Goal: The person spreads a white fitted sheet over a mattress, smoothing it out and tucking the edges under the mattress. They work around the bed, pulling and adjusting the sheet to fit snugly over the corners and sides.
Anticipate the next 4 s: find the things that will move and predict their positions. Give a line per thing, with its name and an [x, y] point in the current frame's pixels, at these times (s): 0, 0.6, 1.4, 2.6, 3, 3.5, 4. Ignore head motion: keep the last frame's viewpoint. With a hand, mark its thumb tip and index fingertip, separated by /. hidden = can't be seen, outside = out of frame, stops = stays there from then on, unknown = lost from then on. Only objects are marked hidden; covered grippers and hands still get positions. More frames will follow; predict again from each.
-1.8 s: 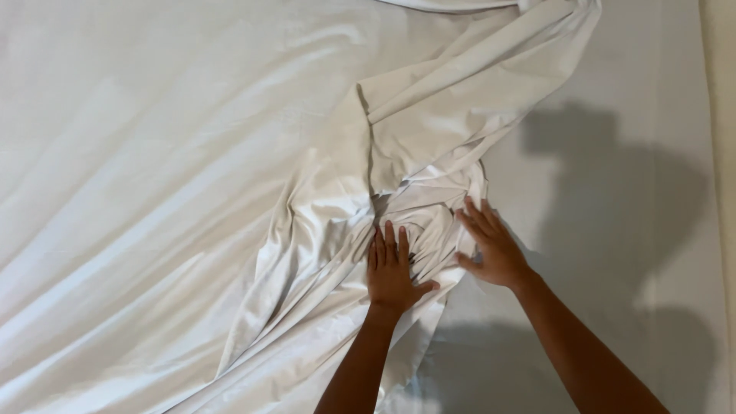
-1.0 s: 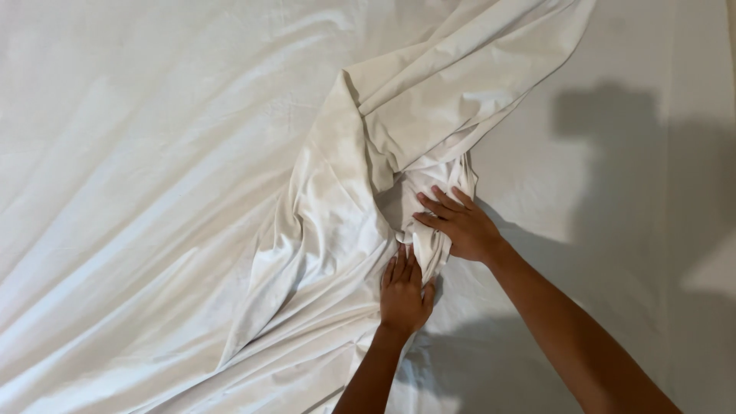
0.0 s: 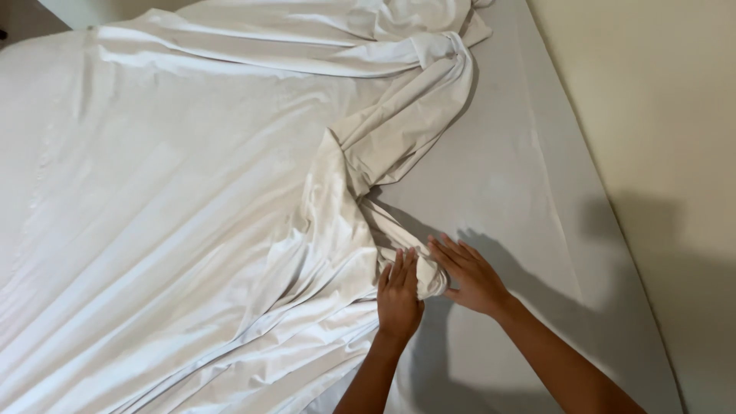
white bed sheet: [213, 201] [219, 241] [190, 262] [128, 293] [145, 277] [156, 267] [161, 255]
left hand: [409, 290]/[415, 256] [460, 367]/[433, 309] [438, 377]/[455, 336] outside/[374, 349] [386, 339]/[358, 307] [381, 364]/[379, 328] [403, 316]/[395, 278]
right hand: [441, 288]/[428, 243] [513, 307]/[476, 281] [440, 318]/[416, 289] [412, 305]/[375, 306] [398, 319]/[365, 312] [384, 306]/[359, 303] [456, 295]/[413, 293]

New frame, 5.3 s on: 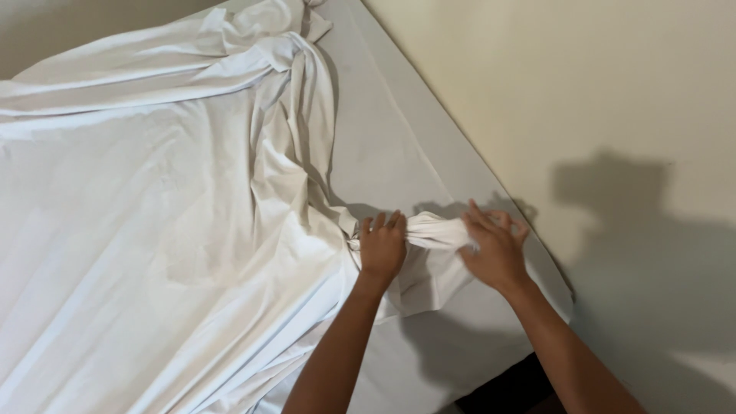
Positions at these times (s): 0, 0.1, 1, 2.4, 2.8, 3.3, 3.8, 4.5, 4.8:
white bed sheet: [149, 219] [158, 219] [205, 204] [250, 179] [264, 178] [278, 171] [272, 174] [252, 190] [179, 196]
left hand: [398, 233]/[400, 217] [420, 229]/[423, 211] [478, 213]/[487, 194] [504, 212]/[514, 186] [505, 220]/[511, 184] [503, 216]/[523, 197] [506, 225]/[514, 198] [452, 251]/[451, 221] [391, 264]/[388, 233]
right hand: [463, 251]/[464, 217] [446, 258]/[455, 212] [506, 227]/[500, 198] [524, 231]/[520, 188] [573, 237]/[570, 188] [529, 252]/[573, 202] [582, 239]/[590, 198] [527, 275]/[549, 237] [522, 284]/[544, 243]

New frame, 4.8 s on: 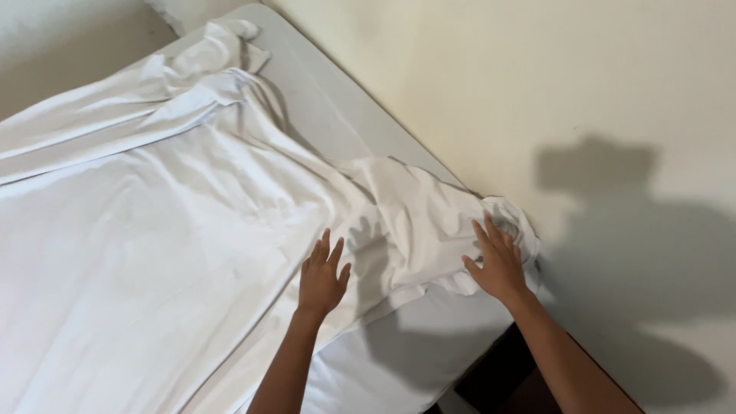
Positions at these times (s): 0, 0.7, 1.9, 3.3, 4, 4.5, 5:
white bed sheet: [161, 241] [161, 241] [161, 241] [147, 311] [146, 343] [141, 348] [165, 355]
left hand: [349, 267]/[342, 240] [183, 377]/[167, 342] outside [265, 396]/[240, 370] outside outside outside
right hand: [465, 262]/[475, 222] [426, 342]/[436, 297] outside [288, 332]/[267, 320] outside/[322, 399] outside outside

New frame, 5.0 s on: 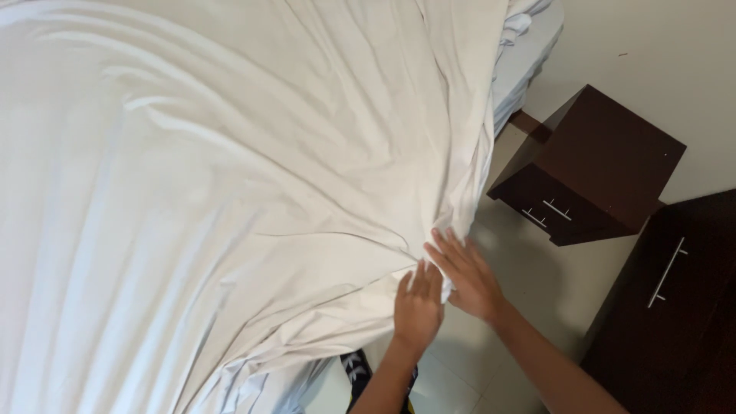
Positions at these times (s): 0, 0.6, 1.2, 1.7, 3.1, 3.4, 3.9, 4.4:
white bed sheet: [219, 144] [165, 189] [124, 262] [113, 307] [222, 131] stops
left hand: [435, 293]/[435, 267] [361, 321]/[359, 291] [340, 357]/[335, 322] [375, 394]/[375, 366] outside outside outside outside
right hand: [451, 287]/[425, 242] [442, 300]/[431, 261] [401, 351]/[400, 316] [372, 403]/[360, 358] outside outside outside outside

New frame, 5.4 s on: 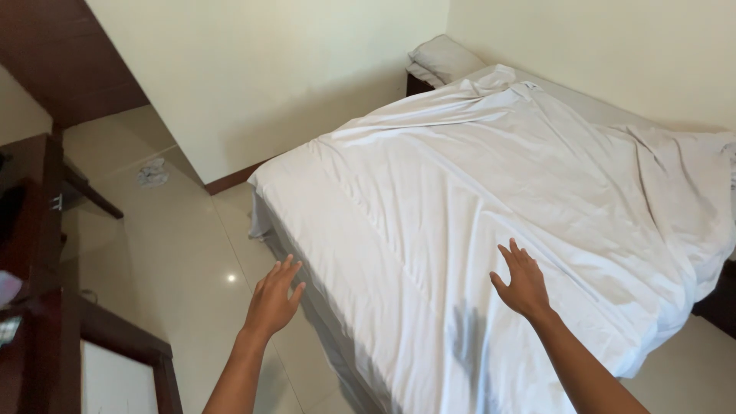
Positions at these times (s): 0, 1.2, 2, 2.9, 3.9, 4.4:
white bed sheet: [495, 219] [495, 219] [495, 219] [495, 219] [495, 219] [371, 152]
left hand: [301, 285]/[298, 262] [261, 180]/[262, 168] [279, 134]/[282, 125] [273, 120]/[280, 114] [305, 156]/[318, 148] [308, 160]/[321, 151]
right hand: [491, 274]/[500, 245] [399, 195]/[409, 173] [395, 162]/[406, 146] [348, 160]/[363, 151] [316, 167]/[338, 160] [321, 169]/[333, 162]

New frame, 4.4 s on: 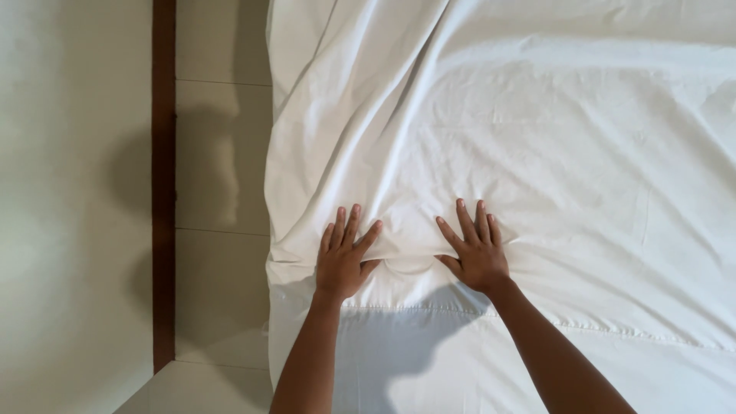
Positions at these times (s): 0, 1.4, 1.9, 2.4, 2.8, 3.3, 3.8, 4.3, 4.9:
white bed sheet: [517, 127] [474, 127] [458, 142] [471, 157] [491, 147] [495, 138] [479, 144] [479, 143] [473, 135]
left hand: [381, 261]/[382, 222] [358, 217]/[367, 185] [354, 185]/[368, 156] [362, 214]/[377, 191] [373, 236]/[387, 216] [384, 250]/[394, 225] [386, 253]/[396, 222] [394, 250]/[402, 219] [393, 247]/[401, 217]
right hand: [436, 257]/[438, 218] [425, 205]/[421, 177] [423, 183]/[425, 157] [434, 221]/[433, 199] [450, 242]/[445, 222] [454, 250]/[450, 228] [449, 269]/[454, 226] [428, 260]/[432, 212] [424, 245]/[408, 209]

